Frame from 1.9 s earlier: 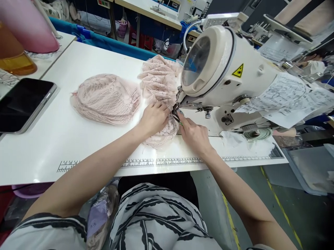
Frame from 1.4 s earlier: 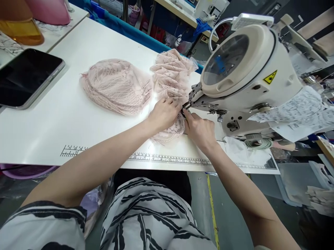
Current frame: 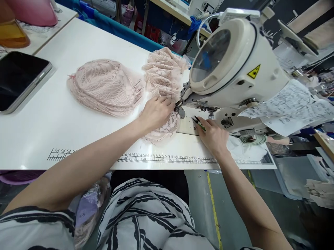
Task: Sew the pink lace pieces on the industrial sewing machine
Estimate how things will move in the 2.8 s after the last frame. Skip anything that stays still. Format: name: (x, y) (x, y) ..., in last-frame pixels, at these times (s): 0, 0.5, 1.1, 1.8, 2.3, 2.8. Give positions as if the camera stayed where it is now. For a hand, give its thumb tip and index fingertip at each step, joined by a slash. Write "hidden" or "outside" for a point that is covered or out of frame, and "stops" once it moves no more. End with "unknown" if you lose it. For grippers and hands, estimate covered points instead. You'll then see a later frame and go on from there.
green thread snips: (200, 124) (206, 129) stops
pink lace piece: (163, 126) (174, 125) (180, 117) (176, 113) (174, 115) (171, 117)
left hand: (168, 109)/(170, 110) (180, 126)/(174, 125) (178, 123)/(176, 116) (172, 116)/(173, 122) (174, 124)/(180, 117) (171, 122)/(179, 116)
right hand: (200, 125)/(199, 117) (184, 125)/(177, 123) (186, 125)/(180, 123) (183, 124)/(178, 125) (187, 122)/(182, 125) (182, 125)/(175, 126)

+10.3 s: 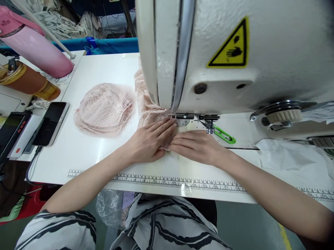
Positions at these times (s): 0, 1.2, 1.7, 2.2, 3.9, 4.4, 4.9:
pink lace piece: (161, 125) (161, 128) (162, 129) (163, 128) (160, 116) (160, 113) (160, 112)
left hand: (165, 146)/(176, 126) (164, 143)/(173, 125) (166, 142)/(174, 124) (167, 142)/(175, 124) (164, 129)/(166, 127) (163, 129)/(167, 123) (163, 131)/(172, 122)
right hand: (176, 146)/(170, 147) (172, 148)/(168, 149) (174, 144)/(170, 147) (182, 137)/(175, 140) (178, 133)/(171, 136) (183, 127)/(177, 129) unknown

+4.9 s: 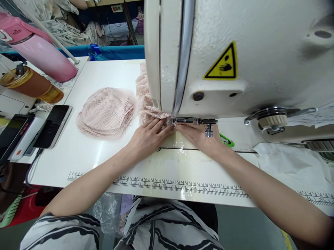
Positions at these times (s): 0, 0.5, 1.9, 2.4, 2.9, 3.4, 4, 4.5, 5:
pink lace piece: (160, 116) (159, 116) (157, 114) (159, 114) (156, 102) (151, 97) stops
pink lace piece: (106, 112) (106, 112) (106, 112) (106, 112) (106, 112) (112, 109) (104, 106) (95, 101) (114, 141)
bunch of ruffled pink lace pieces: (142, 87) (142, 87) (142, 87) (148, 73) (156, 68) (150, 70) stops
left hand: (164, 134)/(172, 125) (166, 136)/(174, 128) (167, 132)/(172, 121) (162, 105)/(160, 105) (148, 80)/(151, 78) (115, 117)/(119, 119) (96, 103)/(98, 104) (82, 90)/(83, 95) (115, 113)/(114, 121)

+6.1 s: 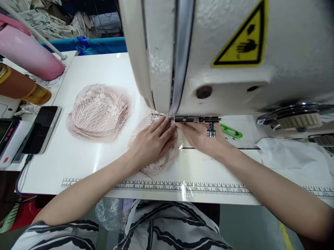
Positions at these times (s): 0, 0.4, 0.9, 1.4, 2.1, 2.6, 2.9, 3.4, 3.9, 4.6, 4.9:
pink lace piece: (156, 147) (155, 146) (154, 145) (158, 128) (158, 133) (159, 128) (157, 128) (156, 127) (155, 131) (160, 131) (160, 134)
left hand: (174, 139)/(177, 127) (174, 139)/(176, 127) (173, 138)/(175, 126) (166, 173)/(166, 154) (161, 157)/(157, 153) (161, 143)/(159, 153) (158, 142)/(155, 153) (160, 145)/(157, 154) (161, 148)/(158, 157) (171, 156)/(165, 142) (159, 130)/(160, 113)

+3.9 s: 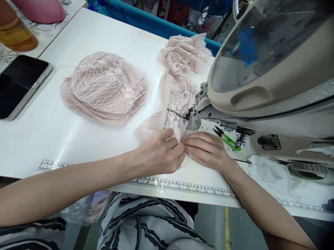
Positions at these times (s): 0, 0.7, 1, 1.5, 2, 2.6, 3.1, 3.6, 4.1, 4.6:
green thread snips: (228, 140) (228, 140) (228, 140) (228, 140) (217, 133) (202, 135) (172, 123) (171, 116) (170, 117) (174, 120)
pink lace piece: (166, 126) (175, 128) (171, 132) (147, 123) (147, 128) (143, 133) stops
left hand: (180, 146)/(172, 154) (192, 157)/(182, 141) (174, 127)/(178, 110) (149, 117)/(157, 103) (170, 130)/(177, 111) (160, 114)/(165, 110) (159, 111)/(158, 113) (160, 111)/(159, 114) (161, 112)/(159, 115) (158, 108)/(158, 111)
right hand: (184, 147)/(184, 149) (187, 155)/(184, 150) (189, 150)/(187, 149) (201, 133)/(196, 132) (222, 141)/(218, 131) (220, 150)/(208, 137) (175, 132)/(175, 123) (179, 127)/(176, 121) (180, 127)/(174, 123) (174, 127)/(174, 119)

